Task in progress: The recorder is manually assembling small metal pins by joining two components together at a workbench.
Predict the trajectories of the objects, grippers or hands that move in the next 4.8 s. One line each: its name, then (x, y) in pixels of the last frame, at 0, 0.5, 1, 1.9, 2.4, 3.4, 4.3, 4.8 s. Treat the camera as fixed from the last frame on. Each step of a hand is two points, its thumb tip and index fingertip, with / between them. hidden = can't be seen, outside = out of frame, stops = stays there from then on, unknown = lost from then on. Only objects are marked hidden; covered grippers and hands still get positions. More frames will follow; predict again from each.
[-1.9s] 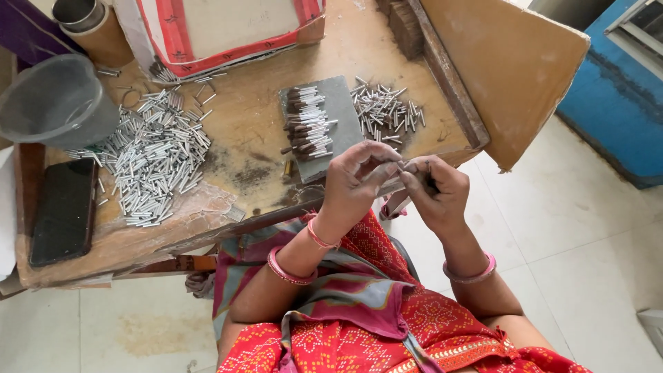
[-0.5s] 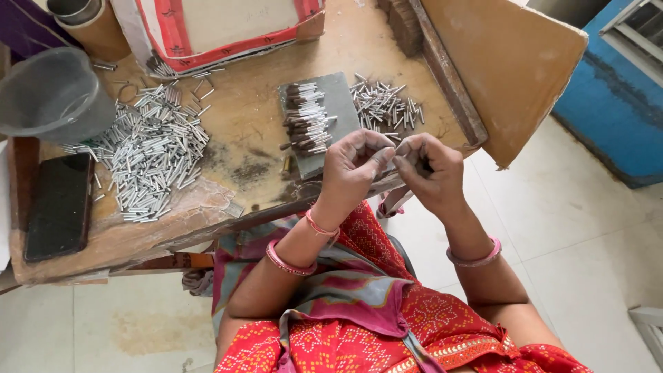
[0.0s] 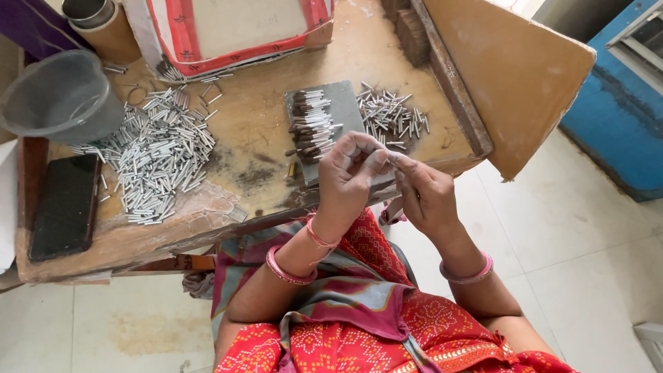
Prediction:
small metal pin with brown bristles: (390, 156) (373, 162) (403, 189) (411, 201) (406, 206) (401, 145) (395, 170) (391, 171)
thin dark metal tool: (427, 181) (427, 194) (427, 207) (433, 217) (433, 216) (433, 157) hidden hidden
left hand: (383, 151)/(380, 150) (369, 162)/(367, 157) (393, 186)/(393, 181) (409, 201)/(403, 195) (400, 208)/(397, 199) (398, 140)/(396, 136) (390, 164)/(390, 162) (382, 161)/(386, 156)
right hand: (401, 173)/(392, 153) (399, 191)/(391, 173) (406, 197)/(410, 196) (413, 207)/(414, 204) (410, 211)/(410, 207) (405, 148)/(410, 142) (402, 182)/(406, 142) (406, 187)/(395, 173)

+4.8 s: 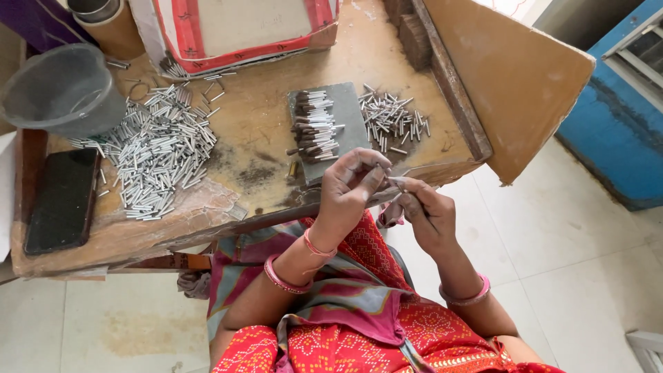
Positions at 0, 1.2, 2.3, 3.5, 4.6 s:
small metal pin with brown bristles: (390, 178) (395, 189) (398, 202) (397, 210) (370, 218)
thin dark metal tool: hidden hidden (424, 217) (418, 226) (394, 231)
left hand: (381, 168)/(385, 163) (388, 189)/(385, 185) (389, 202)/(391, 196) (391, 211)/(387, 210) (366, 221)/(358, 215)
right hand: (404, 195)/(393, 181) (405, 202)/(403, 178) (401, 207)/(404, 206) (397, 217)/(398, 210) (372, 222)/(375, 217)

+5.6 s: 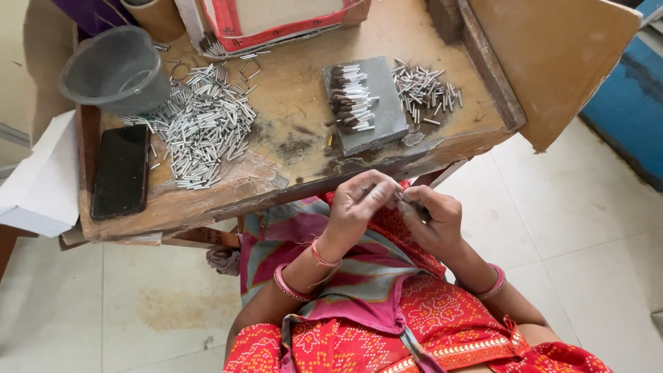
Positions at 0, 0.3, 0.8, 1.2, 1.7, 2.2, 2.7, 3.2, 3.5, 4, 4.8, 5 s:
small metal pin with brown bristles: (399, 194) (399, 186) (355, 106) hidden hidden hidden hidden hidden hidden hidden hidden hidden
small metal pin with brown bristles: hidden (436, 123) (438, 125) (409, 153) (390, 160) (378, 165) (400, 181) (403, 186) (405, 189) (392, 152) hidden hidden
small metal pin with brown bristles: hidden hidden hidden hidden hidden hidden hidden hidden hidden hidden (421, 128) (408, 123)
thin dark metal tool: (422, 210) (425, 198) (431, 180) (435, 166) (432, 176) (429, 187) (426, 198) (429, 205) (428, 204) (451, 150) (448, 143) (445, 154)
left hand: (390, 188)/(396, 193) (397, 188)/(395, 185) (354, 111)/(355, 102) (406, 171)/(408, 158) (382, 153)/(380, 154) (375, 162)/(373, 156) (389, 175)/(390, 172) (400, 186)/(395, 182) (399, 183)/(393, 180) (385, 156)/(383, 152) (417, 127)/(414, 117) (400, 112)/(399, 112)
right hand: (402, 202)/(406, 198) (440, 170)/(434, 174) (439, 132)/(444, 127) (415, 157)/(415, 157) (407, 178)/(398, 156) (405, 187)/(397, 172) (403, 189)/(411, 188) (402, 197)/(406, 192) (408, 195)/(411, 191) (436, 129)/(442, 134) (425, 133)/(429, 129) (423, 140)/(416, 120)

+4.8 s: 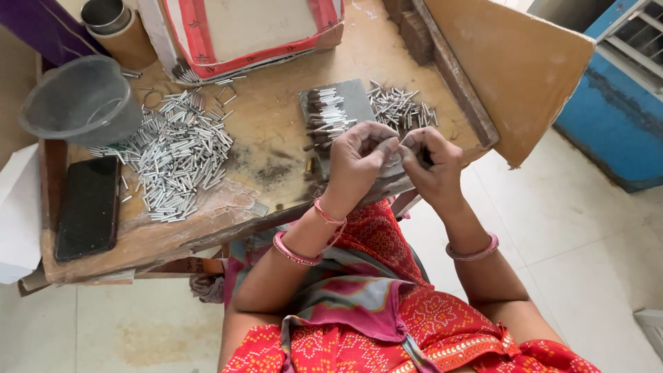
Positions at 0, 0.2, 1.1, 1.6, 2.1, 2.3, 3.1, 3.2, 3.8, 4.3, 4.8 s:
small metal pin with brown bristles: (399, 144) (386, 140) (391, 193) (394, 201) (385, 191) (391, 197) (355, 137) (342, 120) hidden hidden hidden
small metal pin with brown bristles: hidden hidden hidden hidden hidden hidden (453, 113) (446, 114) (408, 135) (396, 144) (383, 153)
thin dark metal tool: (425, 157) (423, 169) (418, 211) (415, 214) (413, 217) (415, 217) (419, 181) (420, 177) (423, 151) (421, 158) hidden
left hand: (395, 144)/(392, 134) (378, 129)/(377, 130) (386, 194)/(388, 188) (385, 198)/(382, 193) (384, 198)/(383, 195) (391, 204)/(383, 197) (352, 139)/(349, 135) (344, 123)/(341, 119) (390, 148)/(402, 128) (378, 151)/(390, 140) (373, 147)/(370, 146)
right hand: (403, 149)/(407, 145) (401, 156)/(393, 137) (394, 202)/(398, 199) (401, 209)/(405, 202) (390, 213)/(397, 203) (392, 207)/(397, 201) (448, 120)/(456, 116) (443, 119)/(451, 118) (408, 148)/(405, 136) (404, 145)/(407, 145) (400, 170)/(391, 152)

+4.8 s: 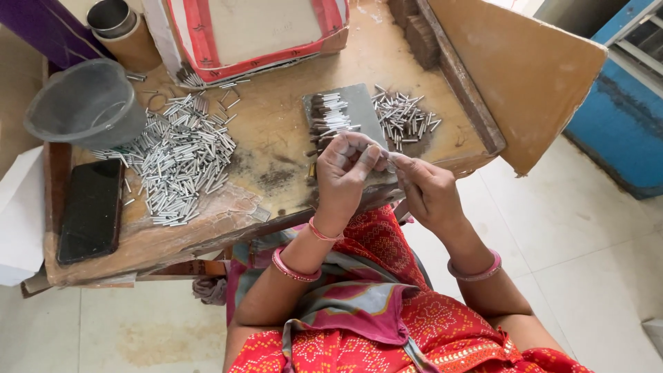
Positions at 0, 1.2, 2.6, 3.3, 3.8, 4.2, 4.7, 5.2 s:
small metal pin with brown bristles: (385, 154) (385, 197) (384, 207) (385, 208) (395, 203) (396, 210) stops
thin dark metal tool: hidden (411, 211) (414, 234) (416, 232) (413, 222) stops
left hand: (375, 148)/(373, 147) (375, 191)/(373, 189) (378, 197)/(381, 201) (380, 201)/(382, 202) (391, 207)/(394, 202) (390, 206)/(390, 200) stops
right hand: (403, 171)/(394, 153) (387, 200)/(397, 197) (392, 220)/(394, 215) (392, 225)/(396, 217) (394, 219)/(395, 212) (399, 215)/(403, 212) (397, 215)/(399, 212) (395, 218)/(399, 213)

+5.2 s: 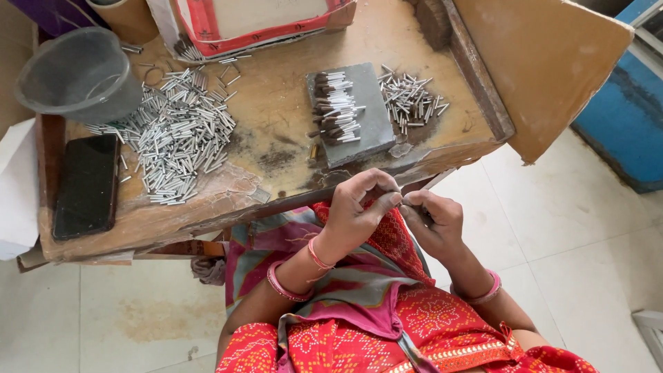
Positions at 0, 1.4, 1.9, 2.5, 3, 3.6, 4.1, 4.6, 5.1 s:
small metal pin with brown bristles: hidden (414, 159) (404, 179) (392, 173) (386, 178) (371, 175) (393, 186) stops
thin dark metal tool: (424, 214) (444, 166) (436, 191) (429, 201) (422, 209) (420, 209) (422, 203) (417, 214) (419, 214)
left hand: (397, 198)/(394, 191) (406, 165)/(394, 145) (397, 185)/(393, 179) (382, 167)/(383, 164) (378, 176)/(376, 170) (364, 168)/(365, 164) (385, 182)/(385, 182) (380, 177)/(384, 179) (385, 182)/(386, 186)
right hand: (401, 208)/(406, 202) (419, 163)/(422, 157) (411, 179)/(412, 180) (406, 189)/(398, 177) (402, 192)/(395, 164) (399, 197)/(388, 181) (399, 196)/(403, 194) (392, 205)/(398, 199) (393, 206)/(401, 201)

